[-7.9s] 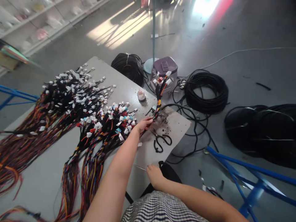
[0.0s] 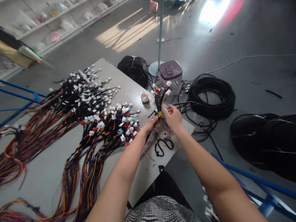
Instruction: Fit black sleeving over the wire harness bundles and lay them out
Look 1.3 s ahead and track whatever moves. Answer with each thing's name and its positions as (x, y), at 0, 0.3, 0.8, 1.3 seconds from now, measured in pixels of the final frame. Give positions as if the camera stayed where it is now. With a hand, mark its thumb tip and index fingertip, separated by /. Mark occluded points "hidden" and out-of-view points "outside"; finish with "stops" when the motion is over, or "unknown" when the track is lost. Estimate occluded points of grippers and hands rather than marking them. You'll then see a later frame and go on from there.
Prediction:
black-handled scissors: (162, 144) (162, 144) (162, 144) (167, 151)
right hand: (161, 110)/(164, 110) (155, 94)/(161, 98) (169, 125)/(172, 123) (167, 155)/(171, 154)

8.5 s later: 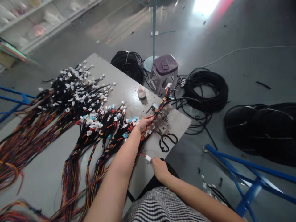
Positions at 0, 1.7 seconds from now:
wire harness bundle with connectors: (146, 125) (151, 119)
left hand: (155, 118)/(155, 117) (151, 112)/(151, 123)
right hand: (154, 165)/(152, 165) (164, 110)/(163, 111)

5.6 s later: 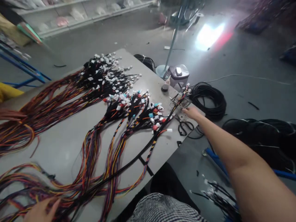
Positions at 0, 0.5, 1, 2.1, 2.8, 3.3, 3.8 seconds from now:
wire harness bundle with connectors: (136, 158) (176, 103) (177, 102) (179, 100) (173, 107) (171, 109) (172, 109)
black-handled scissors: (184, 126) (184, 126) (184, 126) (184, 126) (184, 126) (188, 126) (184, 111)
black sleeving tube: hidden hidden (130, 157) (162, 135) (168, 138) (169, 137) (173, 132)
right hand: (183, 109)/(185, 111) (178, 138)/(182, 143) (184, 82)/(185, 84) (186, 82)/(184, 89) (188, 111)/(189, 110) (186, 126)/(188, 130) (179, 105)/(180, 115)

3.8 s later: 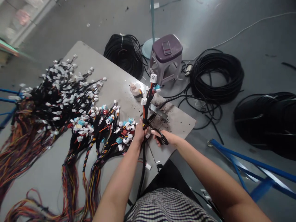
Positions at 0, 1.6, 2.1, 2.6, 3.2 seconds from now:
wire harness bundle with connectors: (144, 133) hidden outside outside outside
black-handled scissors: (158, 136) (167, 158) stops
black sleeving tube: (143, 170) hidden outside outside outside

